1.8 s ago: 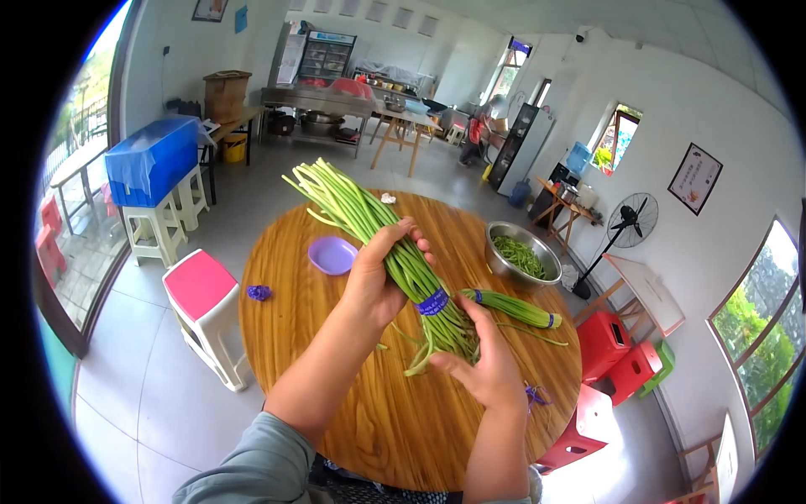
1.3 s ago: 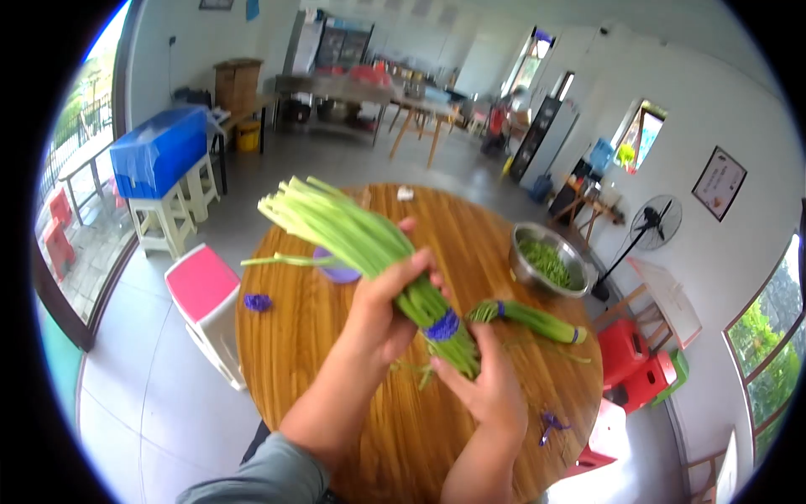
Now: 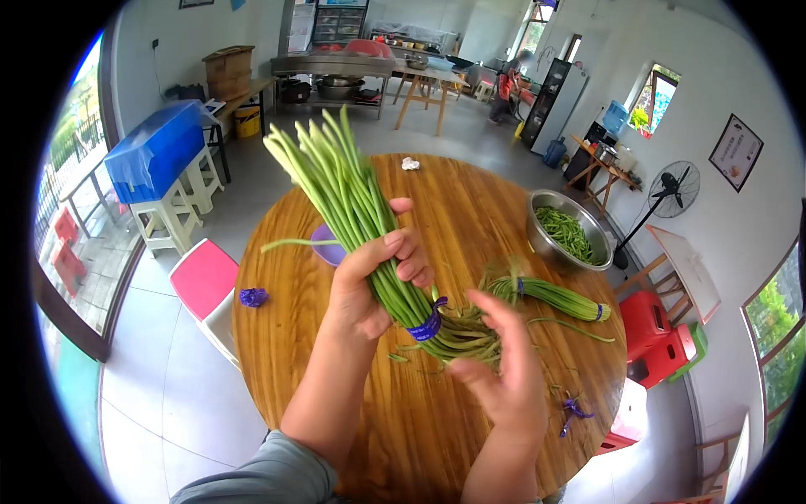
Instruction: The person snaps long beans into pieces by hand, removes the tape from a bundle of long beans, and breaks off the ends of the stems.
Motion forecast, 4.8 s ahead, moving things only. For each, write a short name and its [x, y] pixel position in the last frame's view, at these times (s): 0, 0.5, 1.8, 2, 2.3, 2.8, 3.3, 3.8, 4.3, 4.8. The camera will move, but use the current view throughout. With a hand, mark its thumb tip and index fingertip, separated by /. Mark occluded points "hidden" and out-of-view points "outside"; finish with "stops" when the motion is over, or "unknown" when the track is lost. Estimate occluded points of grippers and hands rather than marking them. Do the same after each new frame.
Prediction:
large bundle of long green beans: [375, 246] [393, 246] [364, 260] [346, 258] [412, 269] [458, 279] [432, 264] [425, 253] [419, 254] [370, 235]
purple tape strip: [427, 326] [443, 352] [402, 271] [401, 299] [442, 361] [466, 393] [444, 380] [442, 367] [461, 342] [478, 362]
left hand: [390, 232]/[404, 199] [435, 284]/[450, 217] [321, 209]/[329, 205] [333, 206]/[344, 190] [434, 251]/[444, 236] [496, 293]/[504, 279] [462, 272]/[482, 257] [447, 269]/[474, 244] [443, 270]/[467, 242] [399, 227]/[394, 200]
right hand: [448, 355]/[483, 298] [463, 340]/[470, 333] [396, 368]/[386, 349] [415, 395]/[408, 374] [543, 335]/[532, 324] [464, 338]/[456, 317] [470, 335]/[464, 323] [501, 322]/[498, 314] [550, 327]/[549, 318] [574, 390]/[573, 382]

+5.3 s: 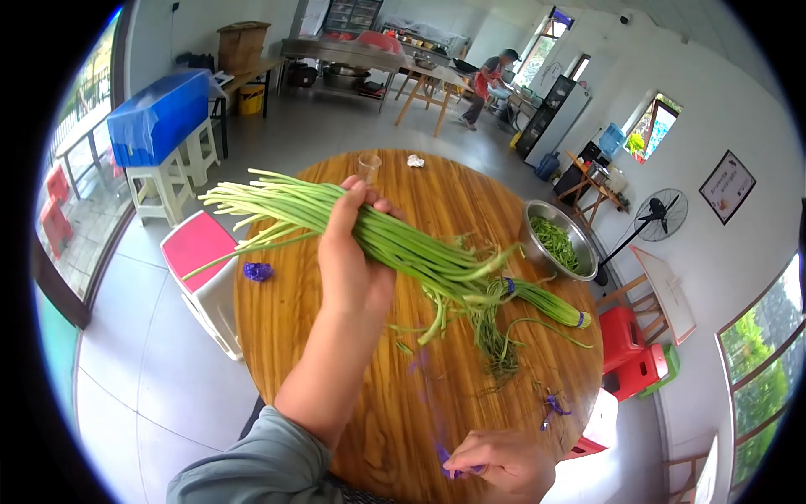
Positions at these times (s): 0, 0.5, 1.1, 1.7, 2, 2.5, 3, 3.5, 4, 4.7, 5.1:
large bundle of long green beans: [384, 239] [360, 231] [389, 244] [330, 242] [240, 214] [368, 236] [372, 329] [347, 315] [348, 354] stops
purple tape strip: [437, 435] [570, 431] [574, 416] stops
left hand: [356, 186]/[358, 189] [345, 183]/[353, 184] [382, 191]/[385, 184] [351, 192]/[357, 144] [279, 252]/[298, 177] [336, 297]/[363, 254] [380, 373]/[406, 359] [405, 392]/[426, 377] [362, 390]/[386, 354] [416, 416]/[438, 399] [449, 372]/[456, 366]
right hand: [466, 458]/[457, 459] [603, 407]/[615, 386] [589, 409]/[614, 404] [419, 374]/[408, 361] [492, 316]/[489, 309] [497, 358]/[495, 352] [445, 433]/[493, 356] [436, 413]/[447, 389] [418, 424]/[435, 374] [460, 419]/[466, 417] [503, 389]/[507, 376]

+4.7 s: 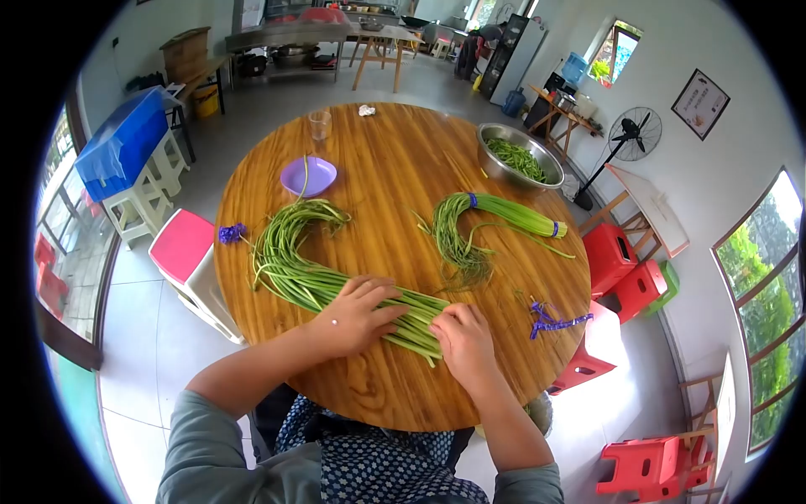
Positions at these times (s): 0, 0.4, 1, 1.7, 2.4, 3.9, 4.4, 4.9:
single long green bean: hidden [436, 275] [432, 288] [427, 290] [394, 253] [427, 309] [425, 290] [418, 287]
left hand: [389, 331]/[405, 308] [410, 279]/[416, 270] [424, 294]/[421, 287] [422, 291]/[423, 287] [398, 264]/[395, 258] [416, 315]/[420, 309] [414, 296]/[416, 283] [413, 290]/[412, 281]
right hand: [433, 329]/[439, 325] [466, 285]/[466, 270] [451, 280]/[443, 282] [450, 283]/[441, 282] [427, 300]/[435, 285] [439, 286]/[439, 295] [436, 294]/[434, 286] [422, 296]/[428, 296]

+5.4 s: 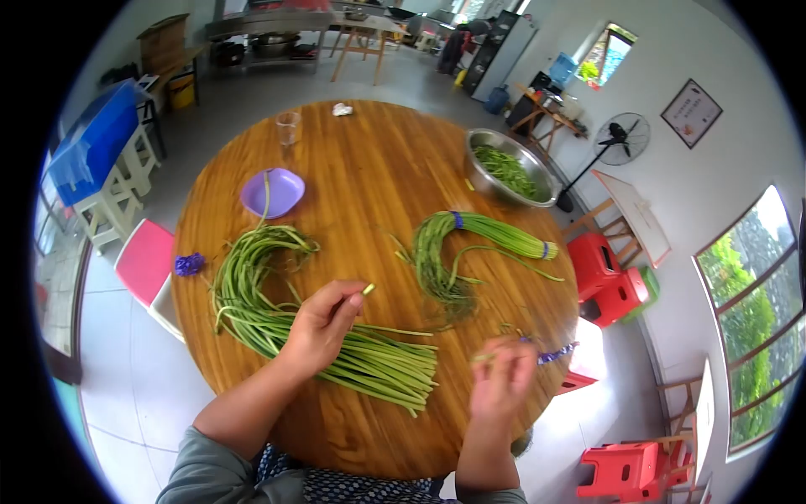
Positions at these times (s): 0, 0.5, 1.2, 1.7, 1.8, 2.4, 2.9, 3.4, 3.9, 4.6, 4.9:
single long green bean: [363, 292] [406, 347] [401, 348] [406, 344] [407, 346] [375, 309] [397, 338] [367, 291] [404, 345] [397, 345] [408, 358]
left hand: [360, 302]/[366, 294] [393, 355]/[396, 339] [390, 361]/[386, 352] [393, 355]/[393, 346] [395, 357]/[395, 347] [370, 321]/[366, 313] [387, 345]/[388, 332] [360, 306]/[366, 288] [390, 356]/[394, 340] [392, 355]/[394, 346] [393, 363]/[398, 357]
right hand: [506, 353]/[503, 357] [525, 341]/[521, 336] [427, 330]/[421, 335] [441, 335]/[433, 339] [442, 333]/[433, 337] [427, 337]/[421, 341] [398, 356]/[401, 356] [539, 329]/[529, 320] [430, 337]/[424, 334] [419, 348]/[421, 345] [433, 336]/[426, 343]

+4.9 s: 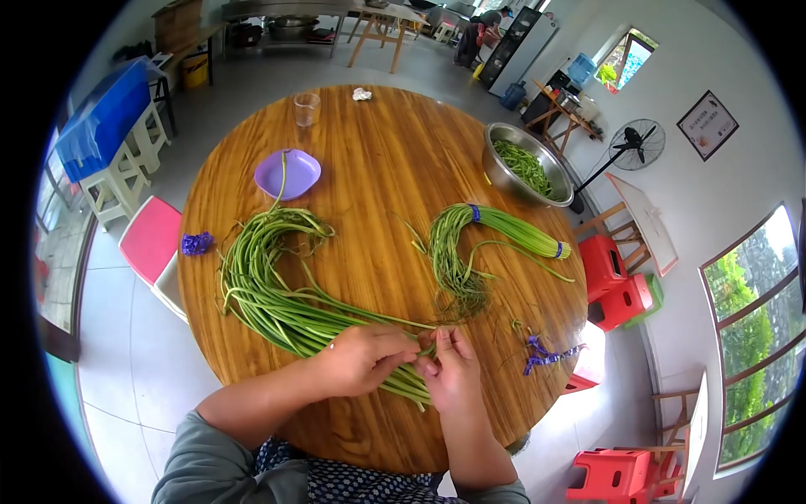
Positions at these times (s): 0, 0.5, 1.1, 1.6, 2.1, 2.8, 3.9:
single long green bean: [423, 352] [404, 307] [422, 345] [427, 386] [421, 353] [430, 360] [418, 346]
left hand: [407, 356]/[414, 351] [392, 316]/[396, 301] [409, 357]/[407, 348] [418, 384]/[422, 379] [416, 367]/[412, 341] [413, 371]/[417, 366] [414, 358]/[415, 349]
right hand: [448, 330]/[441, 336] [462, 336]/[459, 323] [443, 331]/[438, 337] [473, 327]/[462, 333] [433, 343]/[436, 337] [462, 332]/[448, 340] [433, 350]/[439, 351]

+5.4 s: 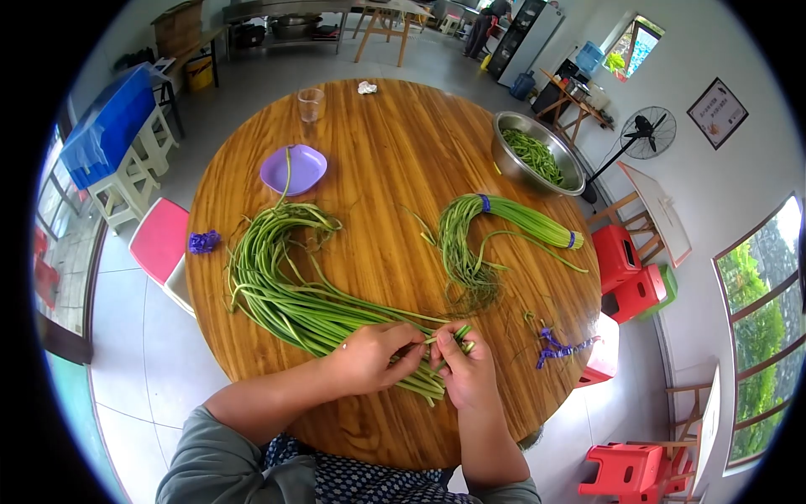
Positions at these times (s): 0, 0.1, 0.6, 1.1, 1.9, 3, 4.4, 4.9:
single long green bean: [428, 341] [428, 341] [429, 351] [423, 346] [407, 315] [417, 322] hidden hidden
left hand: [420, 354]/[419, 343] [421, 352]/[419, 342] [423, 359]/[419, 356] [417, 351]/[415, 351] [406, 318]/[403, 317] [405, 334]/[418, 304] [406, 314]/[404, 309] [412, 324]/[410, 318]
right hand: [443, 335]/[440, 337] [437, 336]/[437, 338] [441, 343]/[442, 343] [430, 357]/[429, 351] [504, 315]/[488, 311] [453, 294]/[445, 287] [535, 358]/[538, 349] [453, 337]/[458, 330]

